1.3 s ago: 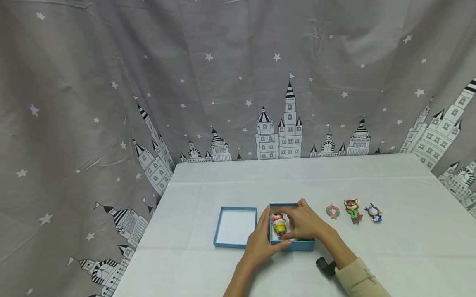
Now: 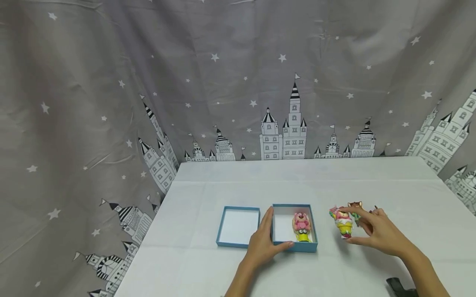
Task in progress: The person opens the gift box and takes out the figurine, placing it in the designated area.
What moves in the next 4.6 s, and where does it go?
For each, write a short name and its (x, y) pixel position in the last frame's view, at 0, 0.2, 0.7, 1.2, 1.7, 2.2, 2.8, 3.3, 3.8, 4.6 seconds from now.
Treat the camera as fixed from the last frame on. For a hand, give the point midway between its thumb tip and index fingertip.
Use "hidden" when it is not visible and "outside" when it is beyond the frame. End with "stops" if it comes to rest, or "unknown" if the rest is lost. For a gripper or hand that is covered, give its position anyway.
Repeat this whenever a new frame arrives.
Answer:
red, white and yellow cartoon figurine: (344, 223) (348, 231) (345, 241) stops
right hand: (333, 225) (336, 232) (334, 241) (333, 243) (332, 243) (332, 240) (313, 225) (296, 229) (294, 232) (296, 233)

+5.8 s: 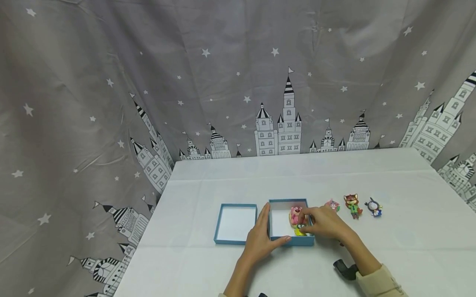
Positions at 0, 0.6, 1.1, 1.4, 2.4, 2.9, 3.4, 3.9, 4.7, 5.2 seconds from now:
yellow minion figurine: (300, 230) (299, 229) (301, 225) (313, 214) (367, 234) stops
right hand: (291, 227) (289, 223) (292, 217) (306, 208) (356, 227) (353, 229) (352, 229) (350, 226) (308, 207) (287, 211)

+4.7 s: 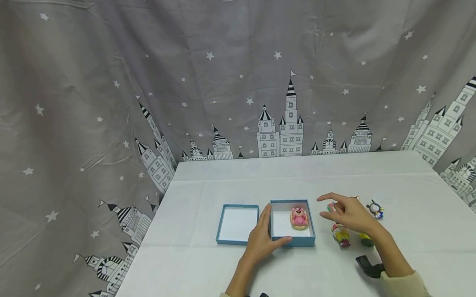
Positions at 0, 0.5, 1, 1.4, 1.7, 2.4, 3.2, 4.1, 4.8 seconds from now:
pink bear figurine: (299, 218) (299, 218) (299, 218) (299, 218) (298, 219) (298, 220) (298, 219) (357, 204) (394, 233)
right hand: (310, 207) (289, 212) (286, 215) (287, 217) (287, 217) (287, 218) (287, 217) (345, 203) (383, 230)

